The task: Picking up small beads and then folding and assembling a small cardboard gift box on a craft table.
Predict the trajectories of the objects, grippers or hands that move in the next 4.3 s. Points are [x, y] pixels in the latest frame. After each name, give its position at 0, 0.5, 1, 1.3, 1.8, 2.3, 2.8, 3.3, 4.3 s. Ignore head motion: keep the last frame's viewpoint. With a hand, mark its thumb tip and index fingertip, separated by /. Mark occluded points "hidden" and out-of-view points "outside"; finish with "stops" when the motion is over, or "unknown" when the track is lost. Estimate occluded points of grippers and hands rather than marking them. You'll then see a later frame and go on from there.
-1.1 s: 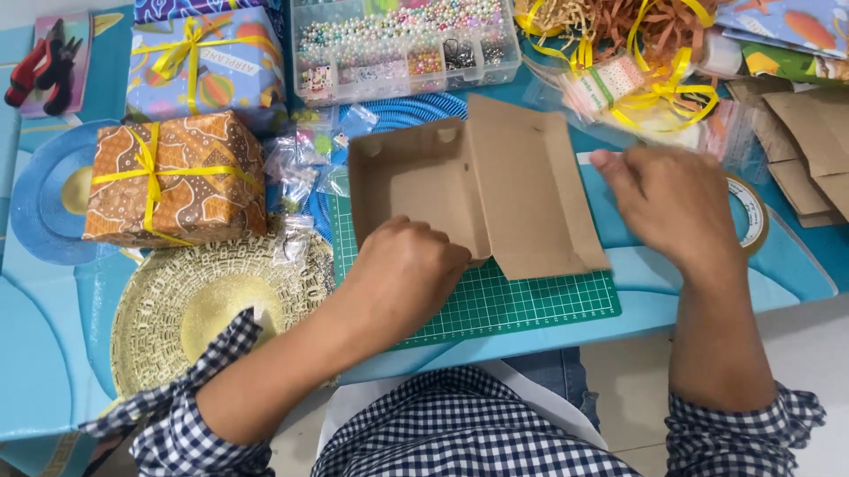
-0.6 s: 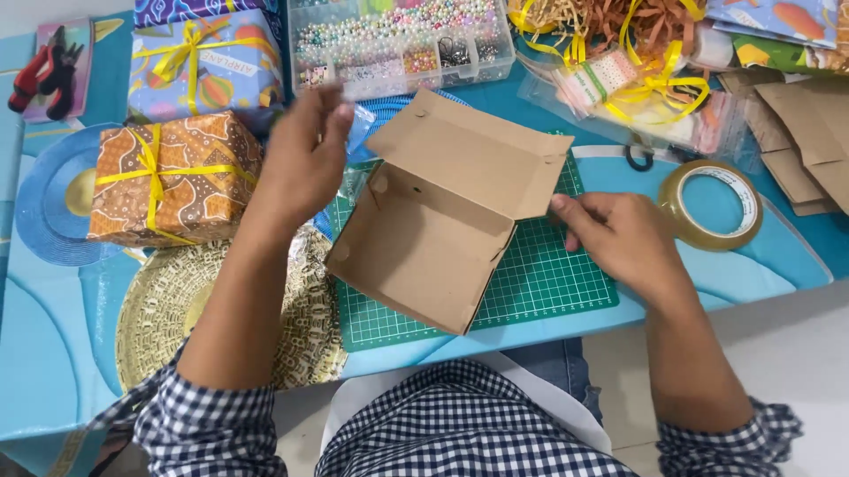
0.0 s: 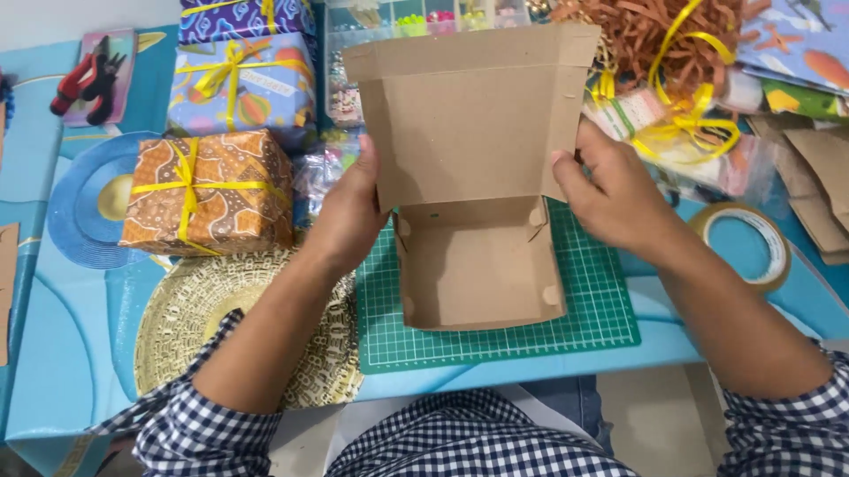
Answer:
brown cardboard gift box: [474, 192] [468, 195] [474, 219] [471, 220] [462, 222] [492, 227] [499, 216] [469, 171] [475, 159]
left hand: [361, 132]/[406, 140] [386, 155]/[393, 103] [376, 171]/[399, 163] [369, 162]/[392, 171] [381, 168]/[378, 156] [419, 215]/[416, 200] [429, 223]/[431, 204] [419, 199]/[415, 187] [416, 197]/[409, 204]
right hand: [554, 152]/[534, 129] [470, 50]/outside [456, 92]/[414, 128] [443, 92]/[416, 137] [429, 104]/[380, 120] [454, 198]/[458, 203] [462, 205]/[482, 214] [450, 199]/[460, 200] [444, 201]/[447, 202]

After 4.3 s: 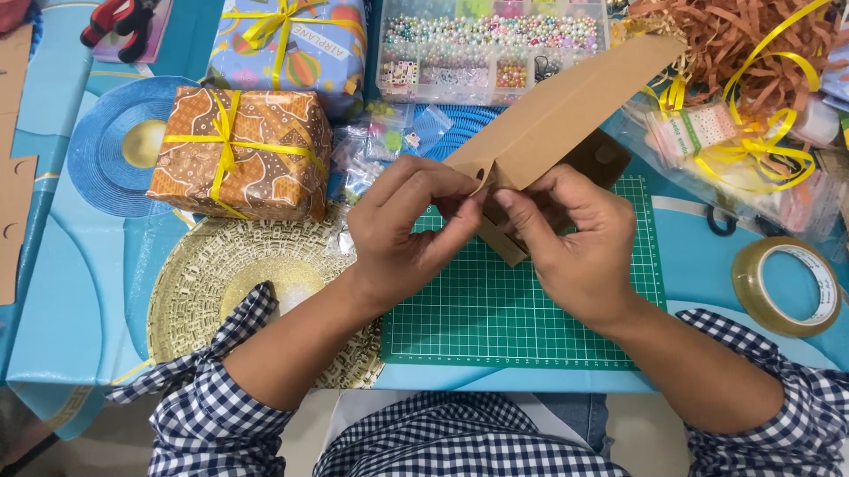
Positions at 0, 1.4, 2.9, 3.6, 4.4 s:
brown cardboard gift box: [547, 156] [561, 149] [586, 151] [589, 157] [604, 164]
left hand: [476, 189]/[468, 195] [484, 191]/[487, 193] [497, 185]/[505, 163] [528, 168]/[565, 171] [563, 184]/[568, 188]
right hand: [503, 197]/[504, 198] [519, 195]/[543, 171] [540, 191]/[534, 183] [530, 201]/[522, 172] [546, 205]/[551, 199]

